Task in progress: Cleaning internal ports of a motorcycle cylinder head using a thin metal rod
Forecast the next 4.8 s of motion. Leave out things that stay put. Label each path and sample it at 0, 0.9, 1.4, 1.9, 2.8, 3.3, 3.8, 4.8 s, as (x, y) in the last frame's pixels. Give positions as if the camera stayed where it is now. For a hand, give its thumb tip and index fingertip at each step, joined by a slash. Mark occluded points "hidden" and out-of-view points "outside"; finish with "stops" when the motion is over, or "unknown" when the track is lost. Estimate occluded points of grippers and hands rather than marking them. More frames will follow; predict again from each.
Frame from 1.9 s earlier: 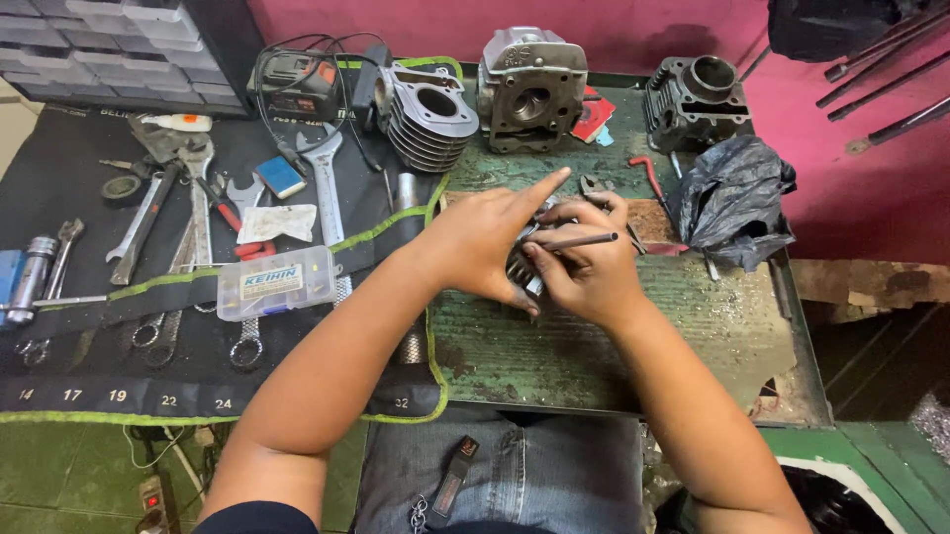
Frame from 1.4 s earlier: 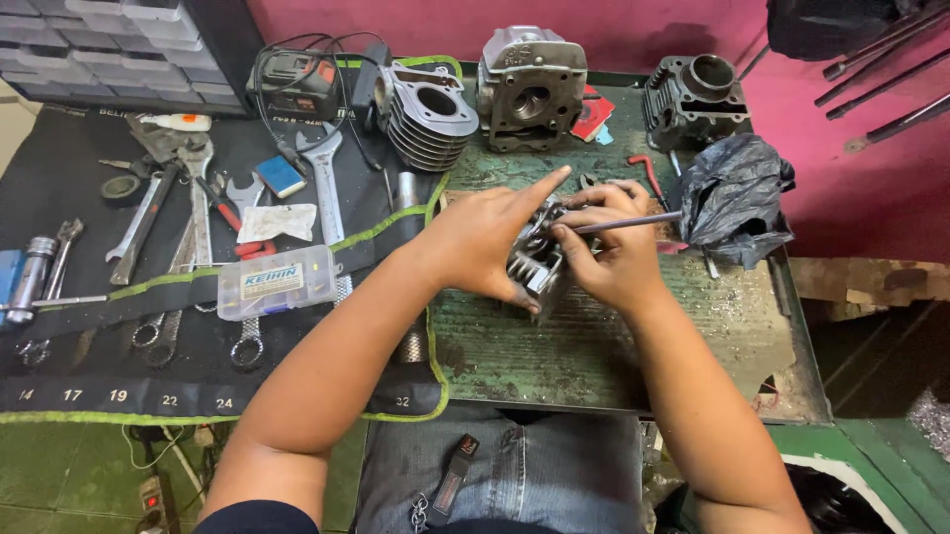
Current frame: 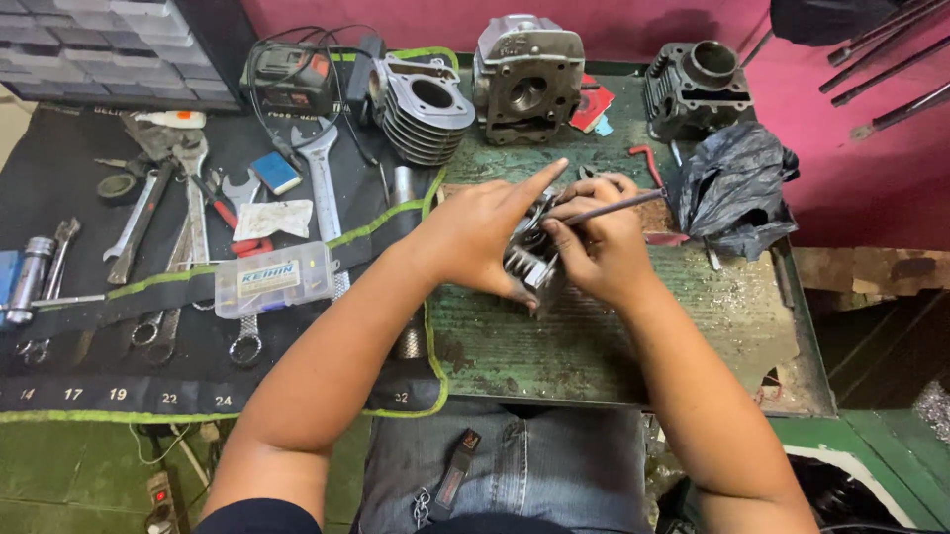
right hand: (546, 222)/(549, 222) (535, 233)/(538, 228) (541, 227)/(545, 224) (540, 234)/(541, 235) (536, 239)/(537, 238) (546, 241)/(546, 245) (552, 226)/(550, 226) (544, 230)/(541, 227)

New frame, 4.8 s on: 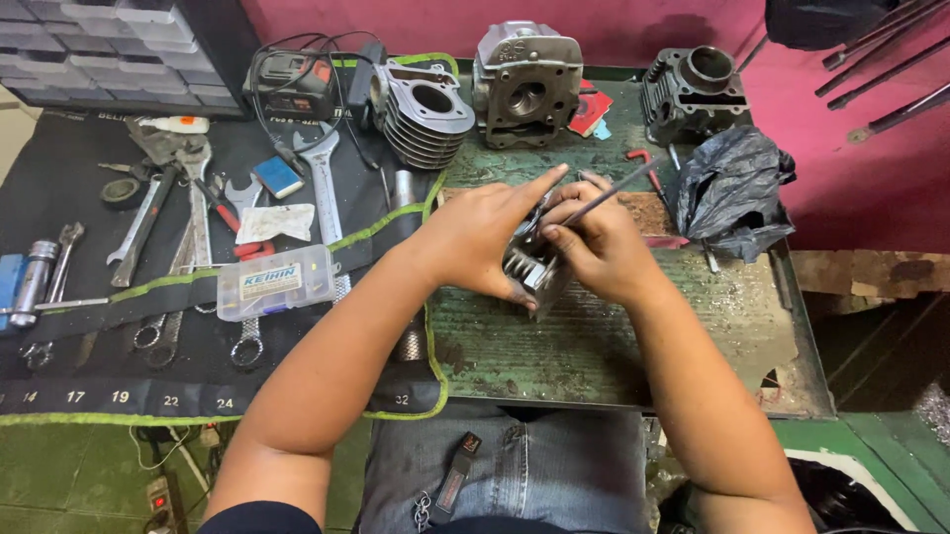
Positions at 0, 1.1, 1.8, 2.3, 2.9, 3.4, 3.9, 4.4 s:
silver cylinder head with textured cover: (533, 255) (529, 258) (517, 244) (518, 246) (551, 247) (530, 212) (538, 226) (541, 228)
thin metal rod: (604, 197) (584, 221) (578, 265) (617, 238) (685, 246) (678, 234) (646, 228) (653, 218)
left hand: (533, 316)/(556, 171) (534, 312)/(557, 169) (508, 317)/(556, 170) (499, 298)/(534, 169) (530, 311)/(557, 201) (532, 274)/(540, 168) (540, 283)/(554, 188) (544, 282)/(554, 193)
right hand: (543, 232)/(541, 229) (525, 246)/(525, 240) (513, 265)/(511, 260) (553, 230)/(545, 229) (619, 225)/(603, 218) (618, 224)/(604, 228) (580, 236)/(578, 245) (596, 227)/(593, 235)

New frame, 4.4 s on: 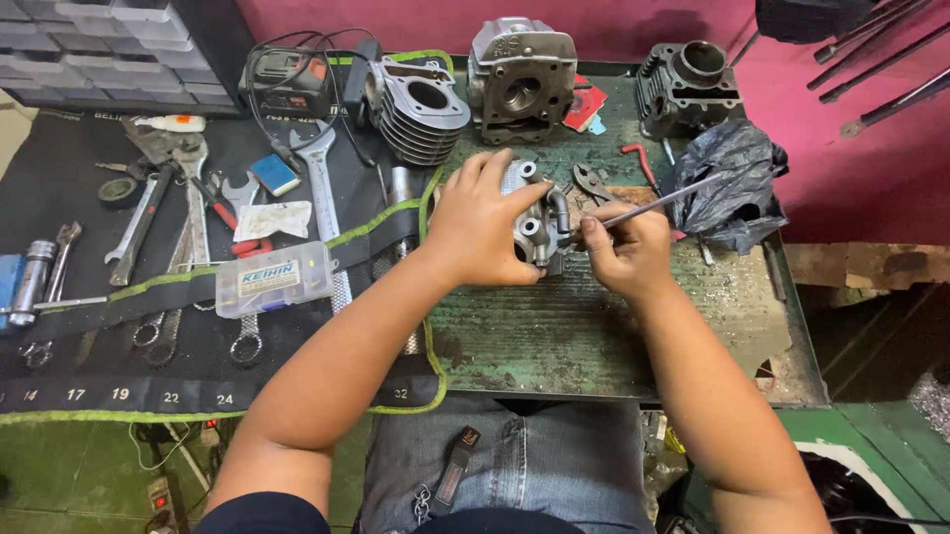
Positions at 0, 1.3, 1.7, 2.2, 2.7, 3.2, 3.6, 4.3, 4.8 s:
thin metal rod: (643, 209) (651, 182) (651, 180) (642, 181) (645, 197) (648, 192) (648, 201) (651, 213) (651, 218)
right hand: (587, 220)/(584, 228) (595, 201)/(591, 206) (594, 202)/(590, 208) (579, 206)/(577, 217) (582, 201)/(578, 205) (584, 204)/(578, 213) (579, 206)/(575, 210) stops

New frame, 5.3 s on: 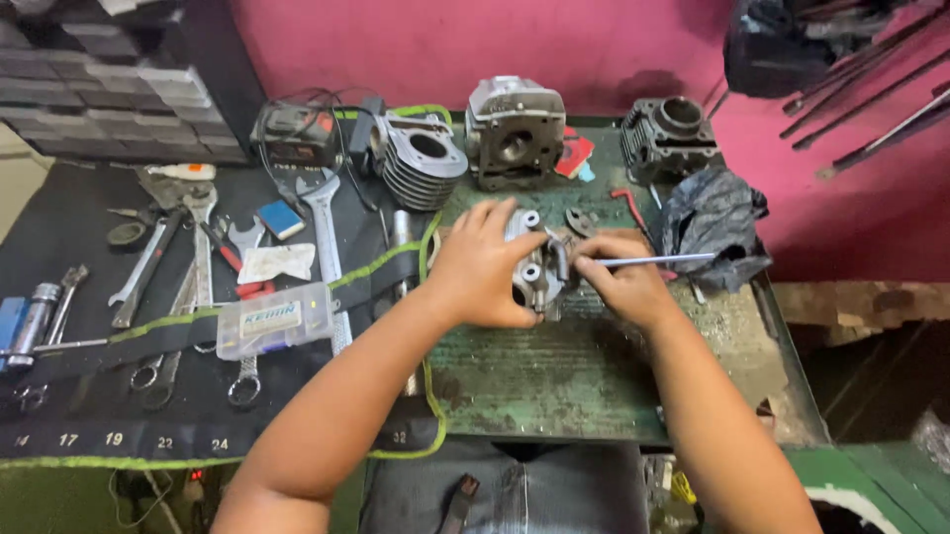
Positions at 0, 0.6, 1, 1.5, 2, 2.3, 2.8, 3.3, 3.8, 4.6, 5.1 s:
silver cylinder head with textured cover: (533, 266) (534, 270) (535, 267) (536, 268) (534, 267) (536, 269) (536, 268) (538, 270) (545, 278) (549, 295) (548, 296)
thin metal rod: (643, 261) (640, 261) (641, 259) (640, 254) (636, 252) (638, 250) (638, 252) (651, 252) (659, 252) (633, 262) (644, 241)
left hand: (531, 321)/(542, 238) (530, 324)/(544, 239) (533, 322)/(544, 239) (531, 322)/(547, 242) (534, 322)/(545, 240) (532, 323)/(545, 242) (535, 320)/(544, 239) (537, 326)/(546, 234) (539, 333)/(561, 235) (533, 343)/(567, 252) (535, 350)/(566, 253)
right hand: (575, 260)/(572, 261) (575, 257)/(572, 258) (575, 259)/(570, 258) (574, 262)/(574, 266) (573, 256)/(573, 259) (571, 261)/(572, 269) (571, 268)/(579, 280) (581, 271)/(586, 280) (597, 257)/(588, 264) (568, 283)/(580, 291) (579, 260)/(584, 269)

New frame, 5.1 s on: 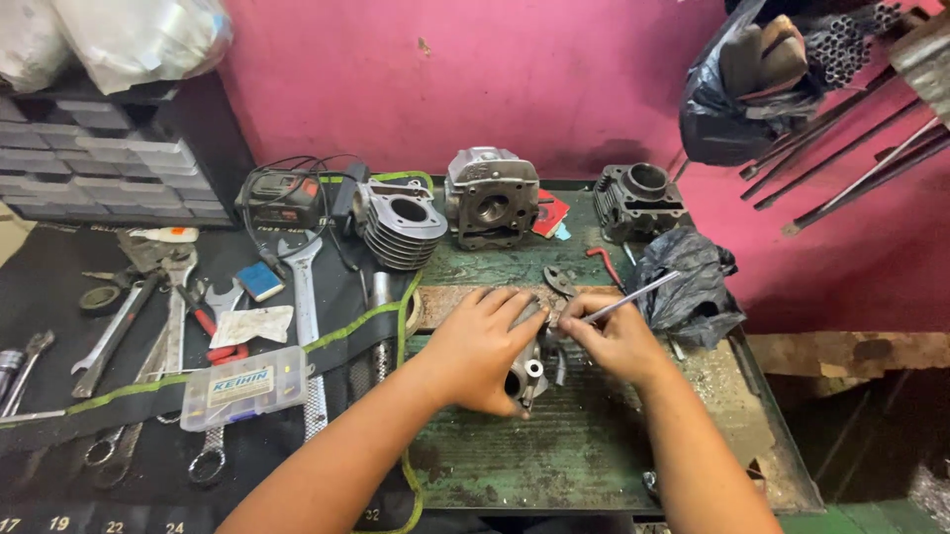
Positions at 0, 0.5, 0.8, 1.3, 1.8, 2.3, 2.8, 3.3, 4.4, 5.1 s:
silver cylinder head with textured cover: (528, 359) (531, 360) (519, 347) (510, 347) (507, 345) (504, 345) (505, 344) (505, 344) (496, 342) (496, 342)
thin metal rod: (620, 303) (612, 301) (608, 308) (612, 307) (602, 328) (592, 340) (592, 342) (600, 338) (565, 398) (566, 398)
left hand: (516, 415)/(544, 315) (531, 419)/(544, 313) (528, 402)/(535, 298) (518, 388)/(522, 293) (518, 388)/(520, 294) (517, 389)/(519, 294) (515, 387)/(519, 294) (516, 390)/(519, 294) (489, 333)/(514, 297) (492, 338)/(513, 295)
right hand: (558, 322)/(564, 331) (558, 316)/(558, 323) (553, 328)/(559, 341) (547, 323)/(549, 330) (538, 349)/(545, 360) (527, 346)/(527, 356) (524, 346)/(523, 353) (531, 342)/(532, 356) (496, 390)/(497, 386) (497, 389)/(498, 385)

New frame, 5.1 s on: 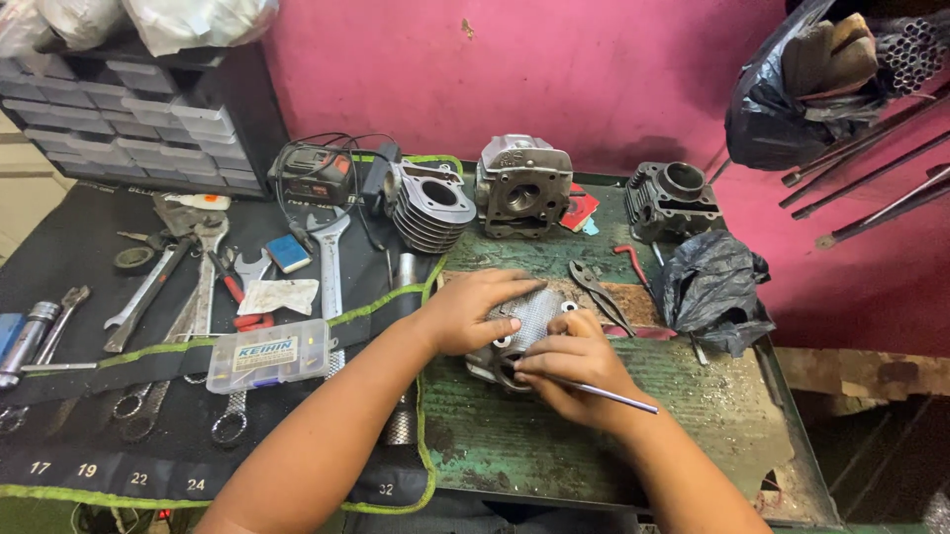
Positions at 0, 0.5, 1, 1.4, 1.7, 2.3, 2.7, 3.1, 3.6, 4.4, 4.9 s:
silver cylinder head with textured cover: (520, 331) (520, 330) (521, 326) (520, 331) (519, 333) (521, 335) (522, 335) (522, 335) (532, 341) (520, 296) (517, 293)
thin metal rod: (589, 390) (586, 394) (584, 396) (597, 391) (607, 387) (628, 391) (614, 387) (619, 389) (667, 361) (624, 329) (611, 332)
left hand: (516, 326)/(540, 285) (517, 328)/(539, 284) (517, 334)/(539, 287) (518, 332)/(539, 285) (517, 332)/(538, 285) (517, 330)/(539, 285) (517, 333)/(540, 286) (521, 371)/(547, 289) (533, 377)/(534, 299) (537, 323)/(504, 282) (523, 309)/(496, 280)
right hand: (520, 376)/(521, 372) (520, 379)/(515, 377) (517, 381)/(513, 377) (528, 368)/(524, 360) (531, 357)/(535, 352) (545, 368)/(545, 365) (545, 366)/(552, 371) (543, 373)/(549, 379) (608, 322)/(595, 336) (566, 323)/(568, 327) (562, 324)/(561, 325)

